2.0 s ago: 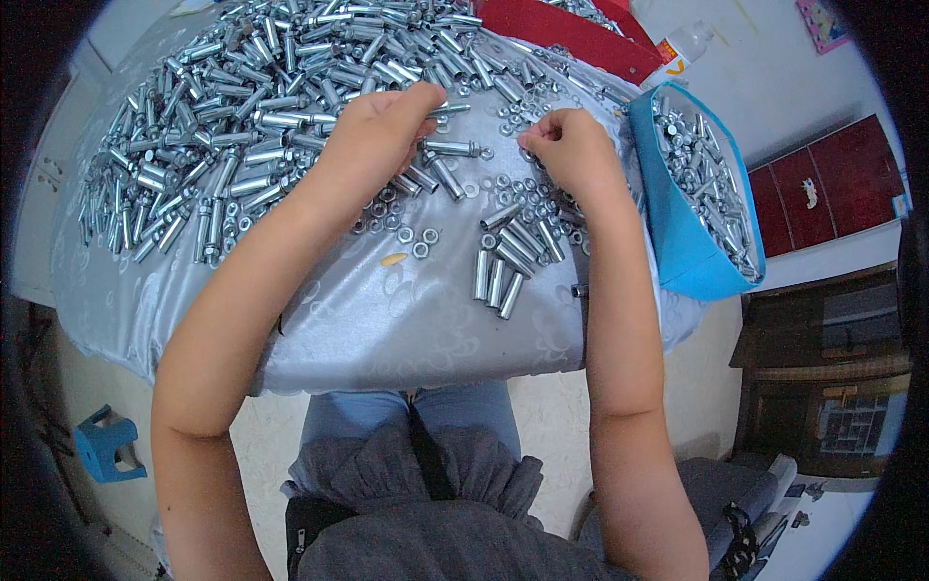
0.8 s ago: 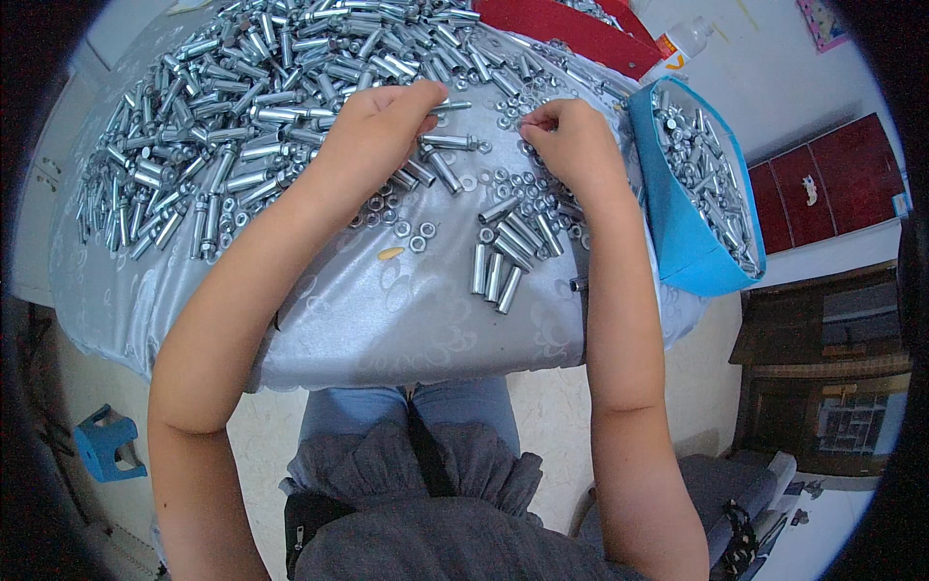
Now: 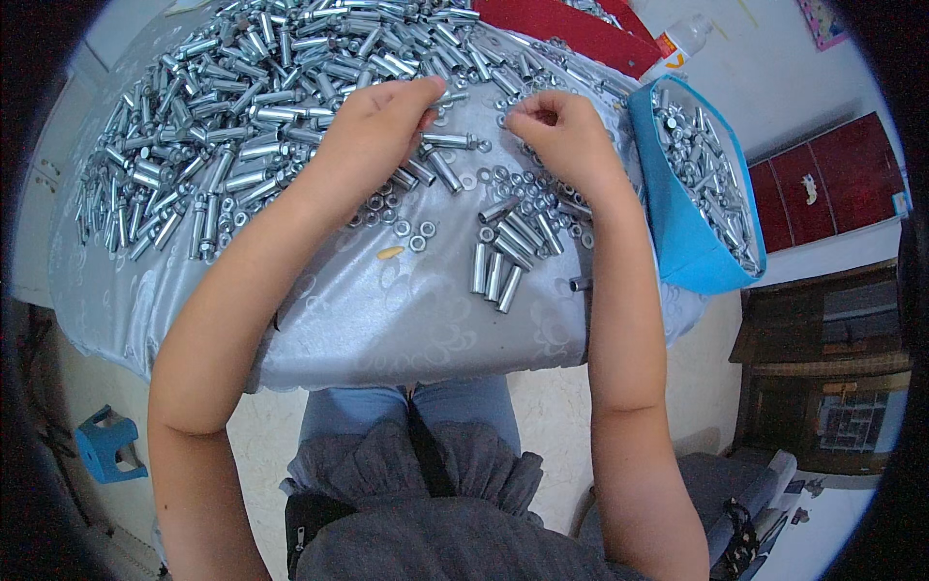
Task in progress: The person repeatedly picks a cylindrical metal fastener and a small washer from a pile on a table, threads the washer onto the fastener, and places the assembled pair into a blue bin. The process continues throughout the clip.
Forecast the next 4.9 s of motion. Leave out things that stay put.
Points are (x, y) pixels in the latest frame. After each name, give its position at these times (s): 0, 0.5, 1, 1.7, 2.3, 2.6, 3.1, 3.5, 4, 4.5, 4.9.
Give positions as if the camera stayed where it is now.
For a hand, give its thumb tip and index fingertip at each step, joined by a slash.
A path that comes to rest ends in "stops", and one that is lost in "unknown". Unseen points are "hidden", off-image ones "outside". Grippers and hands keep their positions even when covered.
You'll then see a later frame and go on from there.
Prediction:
silver expansion bolt with sleeve: (443, 100) (446, 91) (429, 86) (438, 83) (445, 80) (436, 88) (422, 101) (393, 96) (406, 95) (406, 90) (437, 92)
small metal washer: (504, 121) (469, 125) (461, 113) (464, 109) (466, 106) (463, 110) (462, 113) (459, 115) (463, 107) (467, 99) (470, 93)
left hand: (441, 81)/(437, 129) (438, 77)/(456, 113) (415, 68)/(438, 98) (419, 61)/(446, 95) (438, 72)/(460, 90) (436, 72)/(454, 91) (429, 77)/(451, 87) (436, 89)/(442, 103) (455, 102)/(443, 96) (455, 89)/(449, 89) (438, 76)/(442, 94)
right hand: (512, 124)/(519, 121) (477, 126)/(477, 126) (467, 123)/(466, 119) (473, 118)/(475, 105) (472, 116)/(469, 111) (466, 120)/(465, 117) (464, 124)/(463, 120) (465, 126)/(461, 121) (462, 118)/(455, 112) (464, 112)/(455, 103) (478, 101)/(467, 94)

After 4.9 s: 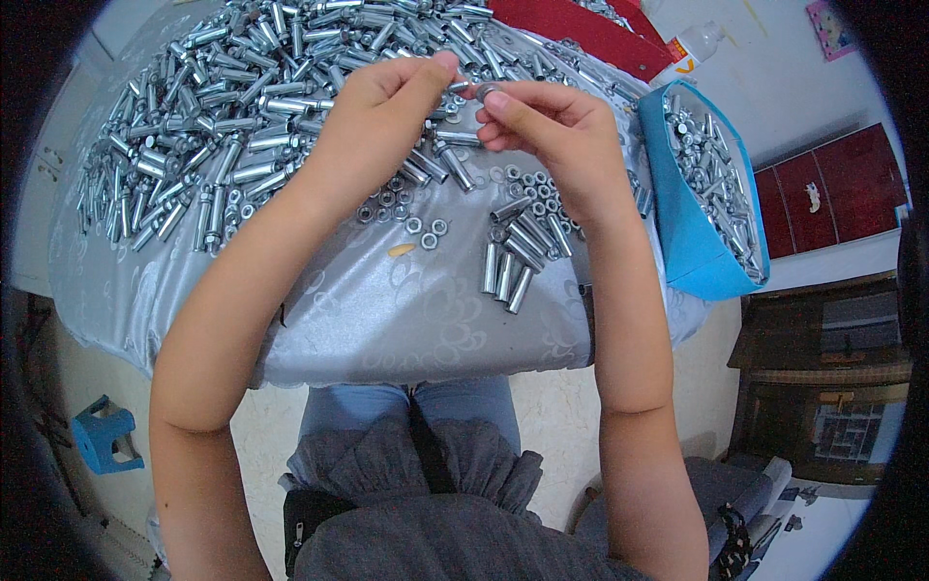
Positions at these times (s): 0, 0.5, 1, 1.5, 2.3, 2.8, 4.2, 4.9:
silver expansion bolt with sleeve: (453, 89) (454, 101) (456, 115) (460, 115) hidden hidden (439, 113) (447, 112)
small metal washer: (486, 92) (476, 108) (480, 112) (474, 112) hidden hidden hidden hidden
left hand: (455, 73)/(457, 91) (458, 84)/(449, 92) (466, 93)/(472, 101) (471, 89)/(473, 113) (483, 90)/(465, 132) (486, 85)/(473, 115) (455, 92)/(461, 121) (456, 93)/(467, 124)
right hand: (495, 100)/(483, 92) (488, 110)/(474, 109) (484, 119)/(478, 110) (476, 122)/(483, 122) (486, 112)/(483, 104) (493, 102)/(490, 89) (505, 144)/(499, 105) (512, 114)/(515, 98)

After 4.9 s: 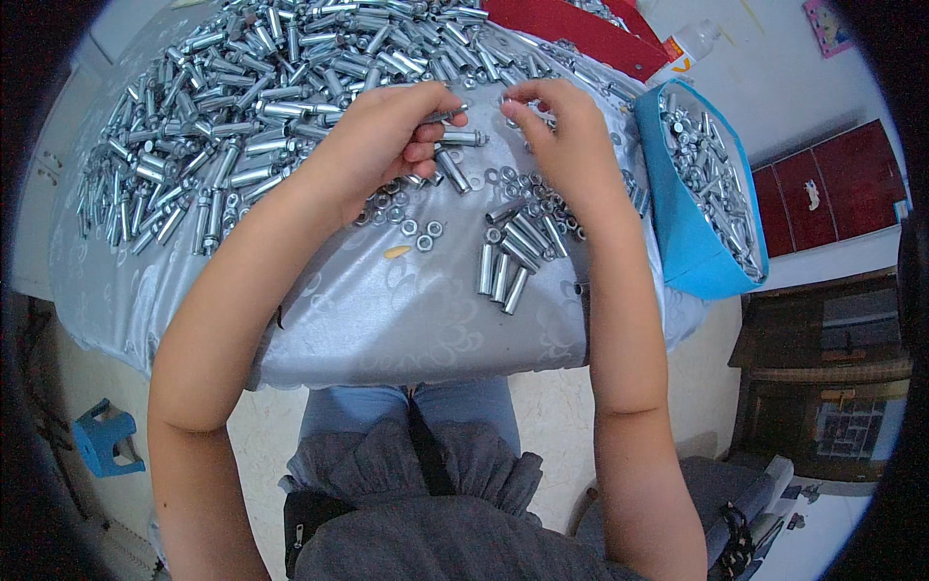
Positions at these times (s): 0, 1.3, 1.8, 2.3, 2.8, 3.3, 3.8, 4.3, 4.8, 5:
silver expansion bolt with sleeve: (443, 115) (450, 117) (449, 127) (455, 127) (456, 127) (476, 188) (495, 252) hidden hidden hidden
silver hex nut: (508, 100) (470, 115) (463, 125) (472, 126) (484, 127) hidden hidden hidden hidden hidden
left hand: (452, 95)/(463, 126) (451, 92)/(449, 121) (456, 103)/(454, 127) (460, 86)/(467, 115) (459, 86)/(472, 114) (500, 124)/(497, 111) (509, 278)/(499, 251) outside (507, 199)/(521, 172) (531, 305)/(556, 273)
right hand: (508, 116)/(511, 100) (474, 134)/(476, 108) (472, 137)/(475, 103) (469, 129)/(483, 140) (466, 140)/(485, 135) (498, 88)/(504, 158) (554, 57)/(550, 109) (562, 58)/(554, 105) (593, 50)/(579, 92) (592, 49)/(578, 92)

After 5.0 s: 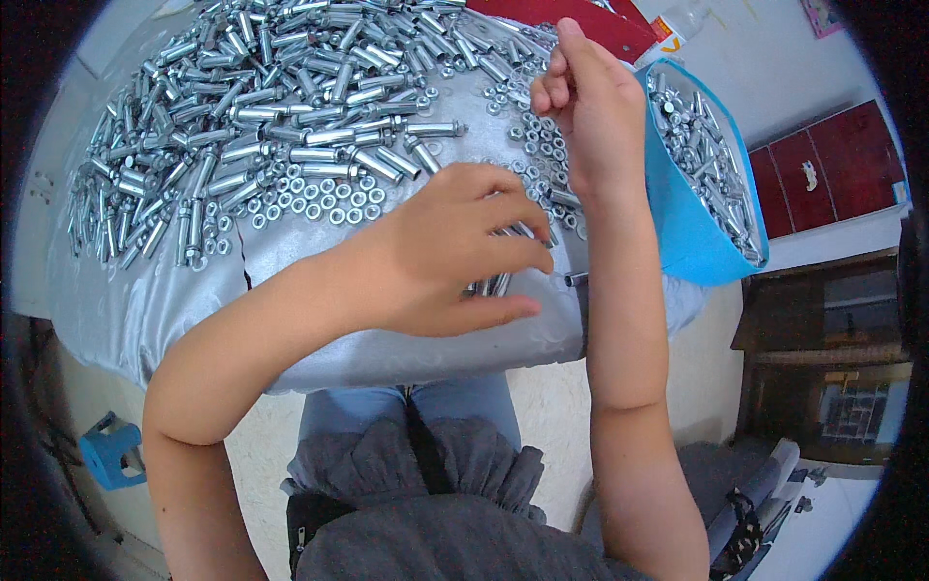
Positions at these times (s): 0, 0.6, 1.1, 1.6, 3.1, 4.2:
hollow metal sleeve: (578, 279) (578, 279) (573, 278) (485, 105) (483, 97) (475, 103)
left hand: (517, 300)/(541, 265) (542, 351)/(571, 297) (536, 320)/(561, 288) (469, 128)/(451, 114) (270, 81)/(261, 73) (269, 72)/(261, 73)
right hand: (568, 26)/(556, 72) (565, 22)/(538, 64) (559, 26)/(540, 69) (493, 52)/(482, 92) (460, 98)/(481, 104) (453, 105)/(475, 110)

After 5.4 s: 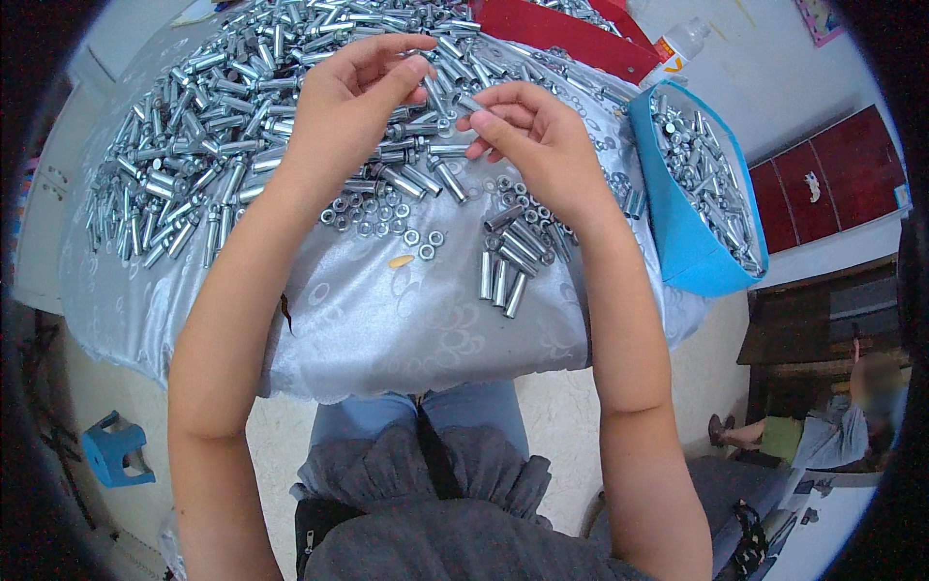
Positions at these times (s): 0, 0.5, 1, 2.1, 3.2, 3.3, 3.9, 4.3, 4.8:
hollow metal sleeve: (473, 106) (468, 107) (483, 94) hidden (468, 116) (464, 114) (468, 112) (462, 113) (448, 97)
silver threaded bolt: (433, 90) (442, 81) (469, 90) hidden (485, 116) (481, 114) (480, 111) (470, 112) (469, 93)
flat metal washer: hidden hidden hidden hidden (498, 117) (493, 115) (486, 109) (480, 110) (464, 94)
left hand: (419, 63)/(430, 41) (431, 66)/(438, 48) (465, 106)/(472, 78) (412, 59)/(408, 120) (453, 83)/(442, 147) (451, 83)/(440, 147) (463, 83)/(441, 141) (460, 86)/(430, 140) (449, 76)/(406, 132)
right hand: (475, 121)/(475, 107) (476, 119)/(472, 109) (490, 105)/(487, 90) (487, 200)/(507, 184) (500, 109)/(499, 100) (498, 108)/(497, 99) (500, 105)/(496, 91) (485, 120)/(488, 103) (558, 185)/(558, 174)

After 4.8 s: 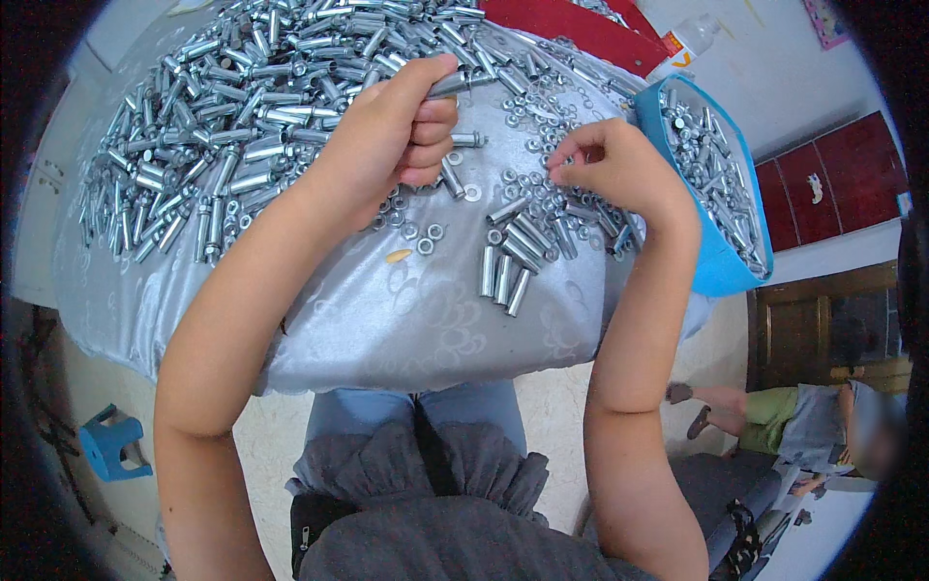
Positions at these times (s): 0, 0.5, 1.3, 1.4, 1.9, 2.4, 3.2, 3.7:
hollow metal sleeve: (450, 83) (450, 95) (456, 107) (453, 102) (449, 101) (450, 98) (447, 94) (455, 97)
silver threaded bolt: (473, 80) (473, 92) (474, 105) (470, 100) stops
flat metal washer: (467, 80) (467, 92) (477, 104) (472, 98) (468, 98) (469, 96) (466, 90) (474, 96)
small spring washer: (550, 176) (544, 158) (493, 102) (488, 96) (477, 97) (474, 96) (472, 89) (479, 96)
silver hex nut: hidden hidden hidden hidden hidden (531, 147) (484, 90) (491, 95)
left hand: (452, 61)/(405, 119) (454, 69)/(409, 125) (460, 84)/(412, 131) (458, 82)/(410, 129) (460, 78)/(412, 127) (456, 70)/(407, 125) (448, 76)/(412, 124) (455, 71)/(411, 124)
right hand: (563, 178)/(563, 166) (551, 155)/(551, 144) (509, 104)/(506, 86) (504, 106)/(502, 87) (514, 107)/(511, 83) (533, 153)/(544, 140) (492, 109)/(493, 80) (499, 116)/(500, 90)

